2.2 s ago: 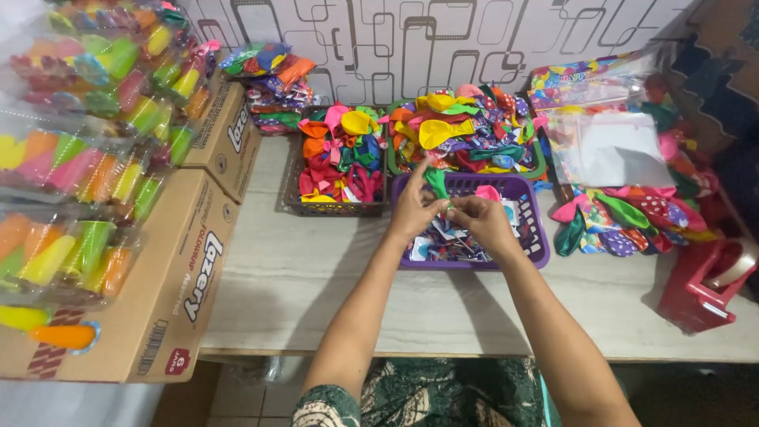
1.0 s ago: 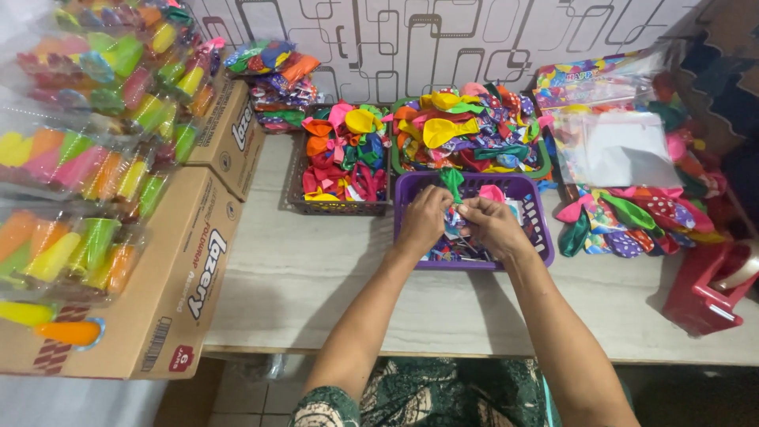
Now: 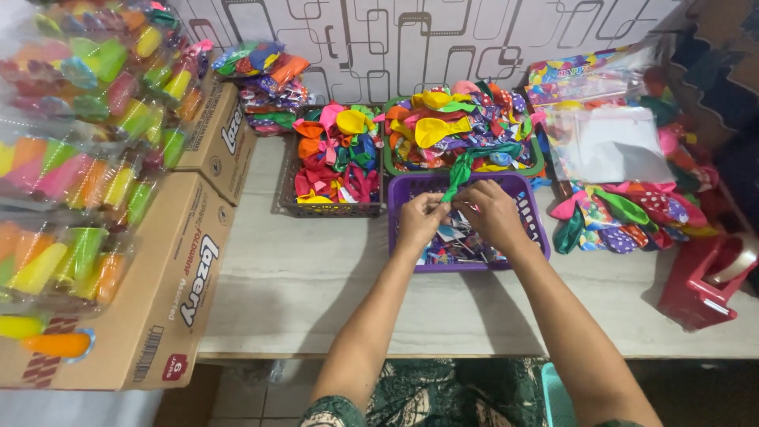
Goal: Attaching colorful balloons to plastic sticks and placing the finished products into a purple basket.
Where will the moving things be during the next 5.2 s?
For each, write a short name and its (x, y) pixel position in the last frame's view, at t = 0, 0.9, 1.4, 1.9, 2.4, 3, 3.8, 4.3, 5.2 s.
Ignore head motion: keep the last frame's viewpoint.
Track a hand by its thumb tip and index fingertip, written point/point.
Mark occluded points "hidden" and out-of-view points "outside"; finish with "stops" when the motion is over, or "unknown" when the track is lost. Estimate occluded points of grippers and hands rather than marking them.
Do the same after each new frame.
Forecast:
green balloon: (459, 173) (450, 165) (424, 207) (448, 137) (441, 108) (437, 116) stops
light pink balloon: hidden hidden hidden hidden hidden hidden (329, 150) (361, 164) (406, 196)
left hand: (448, 206)/(445, 197) (446, 199)/(442, 191) (405, 170)/(419, 177) (426, 140)/(418, 130) (431, 118)/(422, 100) (391, 158)/(389, 133) (331, 161)/(337, 162) (362, 146)/(349, 134) (406, 201)/(406, 179)
right hand: (455, 202)/(457, 199) (448, 199)/(452, 194) (435, 221)/(434, 211) (484, 138)/(488, 130) (478, 113)/(477, 100) (448, 146)/(446, 133) (418, 173)/(418, 164) (442, 170)/(440, 162) (424, 218)/(425, 212)

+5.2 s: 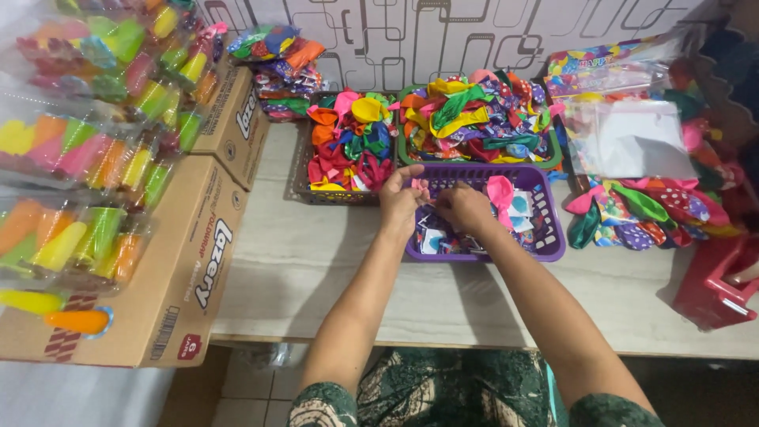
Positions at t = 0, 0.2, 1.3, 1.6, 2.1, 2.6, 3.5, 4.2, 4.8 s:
light pink balloon: (420, 187) (417, 185) (439, 188) (439, 186) (437, 183) (436, 179) (455, 196) (436, 168) (439, 164)
white stick with purple wrapper: (432, 204) (434, 205) (464, 181) (463, 180) (467, 180) (469, 179) (472, 177) (467, 199) (468, 192)
left hand: (420, 192)/(421, 170) (421, 191)/(421, 167) (454, 185)/(451, 181) (453, 185)/(452, 183) (459, 187)/(463, 180) (447, 182)/(445, 164) (454, 182)/(460, 200) (444, 165)/(434, 167) (457, 176)/(445, 162)
right hand: (438, 210)/(439, 204) (437, 214)/(441, 205) (477, 181)/(483, 176) (463, 192)/(470, 180) (461, 191)/(466, 184) (465, 188)/(468, 182) (471, 183)/(472, 181) (467, 203)/(465, 200) (468, 197)/(465, 193)

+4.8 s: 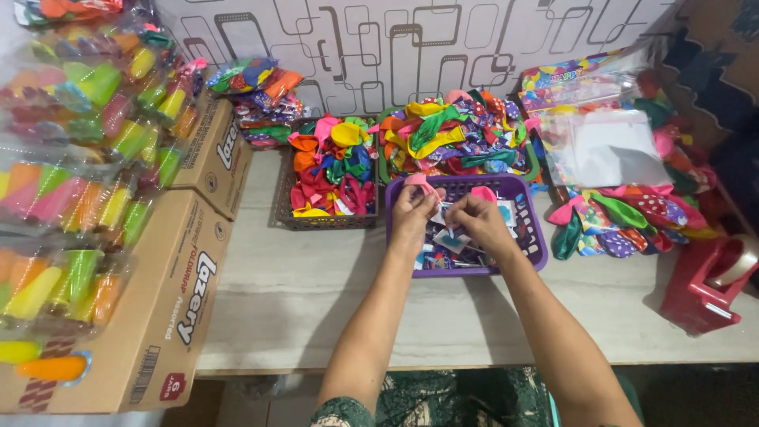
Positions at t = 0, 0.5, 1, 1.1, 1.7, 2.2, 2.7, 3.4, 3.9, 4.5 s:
light pink balloon: (420, 183) (434, 192) (437, 189) (434, 188) (438, 192) (437, 189) (443, 183) (450, 182) (446, 180) (456, 189)
left hand: (437, 194)/(426, 181) (438, 193)/(428, 185) (444, 202)/(428, 187) (444, 200)/(428, 183) (445, 205)/(432, 188) (444, 207)/(430, 194) (450, 210)/(446, 201) (447, 210)/(447, 213) (447, 210)/(442, 202) (444, 217)/(446, 210)
right hand: (449, 214)/(445, 211) (447, 215)/(445, 211) (445, 213)/(446, 207) (445, 215)/(447, 210) (446, 220)/(453, 205) (448, 215)/(449, 205) (456, 210)/(458, 207) (458, 207)/(459, 205) (466, 196)/(463, 194) (457, 209)/(458, 206)

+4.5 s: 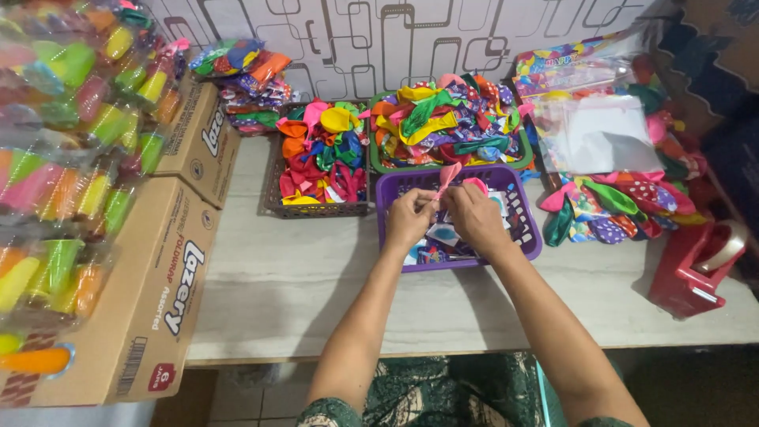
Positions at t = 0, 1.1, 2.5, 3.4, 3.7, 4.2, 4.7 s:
light pink balloon: (447, 177) (423, 172) (433, 92) (437, 96) (416, 97) stops
white stick with purple wrapper: (440, 206) (440, 202) (457, 97) (446, 101) stops
left hand: (435, 205)/(437, 198) (432, 191)/(428, 189) (426, 97)/(431, 86) (428, 113)/(426, 80) (412, 145)/(411, 111) (388, 196)/(401, 176) (389, 201)/(402, 182)
right hand: (448, 197)/(449, 194) (441, 204)/(439, 190) (469, 96)/(469, 82) (451, 121)/(453, 84) (451, 134)/(448, 115) (424, 204)/(419, 204) (423, 224)/(416, 212)

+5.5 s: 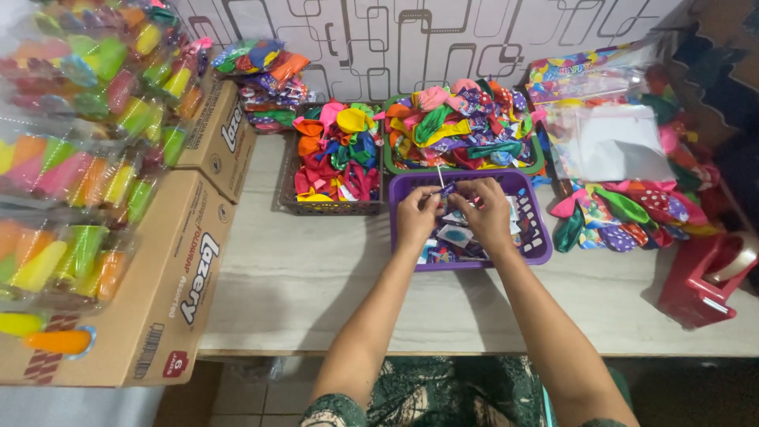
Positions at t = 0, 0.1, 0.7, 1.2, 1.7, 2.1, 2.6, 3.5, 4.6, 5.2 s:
red balloon: hidden hidden hidden hidden hidden hidden (304, 176) (385, 145) (437, 174) (437, 178)
white stick with purple wrapper: (445, 187) (445, 187) (450, 189) (449, 188) (444, 180) (421, 177) (364, 171) (403, 158) (449, 205) (451, 205)
left hand: (438, 196)/(441, 190) (437, 196)/(441, 190) (441, 196)/(443, 189) (440, 195)/(444, 190) (420, 188)/(422, 179) (338, 170)/(338, 161) (304, 180)/(305, 175) (378, 140)/(378, 129) (443, 182)/(428, 155) (444, 187)/(426, 156)
right hand: (448, 196)/(458, 185) (450, 195)/(457, 185) (447, 201)/(449, 193) (445, 199)/(448, 187) (437, 191)/(439, 186) (418, 186)/(417, 183) (364, 177)/(365, 173) (403, 167)/(404, 165) (447, 210)/(448, 204) (455, 212)/(454, 206)

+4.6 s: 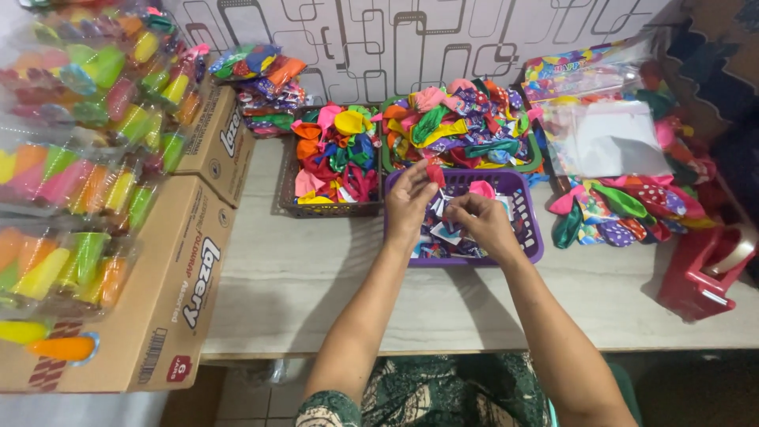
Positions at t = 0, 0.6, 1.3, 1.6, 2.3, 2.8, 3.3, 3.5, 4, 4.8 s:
red balloon: (435, 176) (435, 180) (436, 180) (433, 178) (445, 179) (444, 182) (454, 174) stops
left hand: (441, 184)/(425, 158) (442, 189)/(424, 158) (444, 197)/(422, 157) (446, 196)/(424, 156) (434, 199)/(427, 188) (446, 204)/(445, 202) (447, 202)/(449, 208) (453, 205)/(455, 208) (453, 199)/(449, 189) (445, 202)/(445, 194)
right hand: (446, 211)/(447, 205) (454, 214)/(452, 207) (453, 212)/(456, 194) (451, 214)/(451, 196) (457, 208)/(459, 198) (455, 209)/(456, 205) (464, 204)/(463, 200) (468, 202)/(467, 199) (473, 193)/(469, 187) (458, 202)/(461, 197)

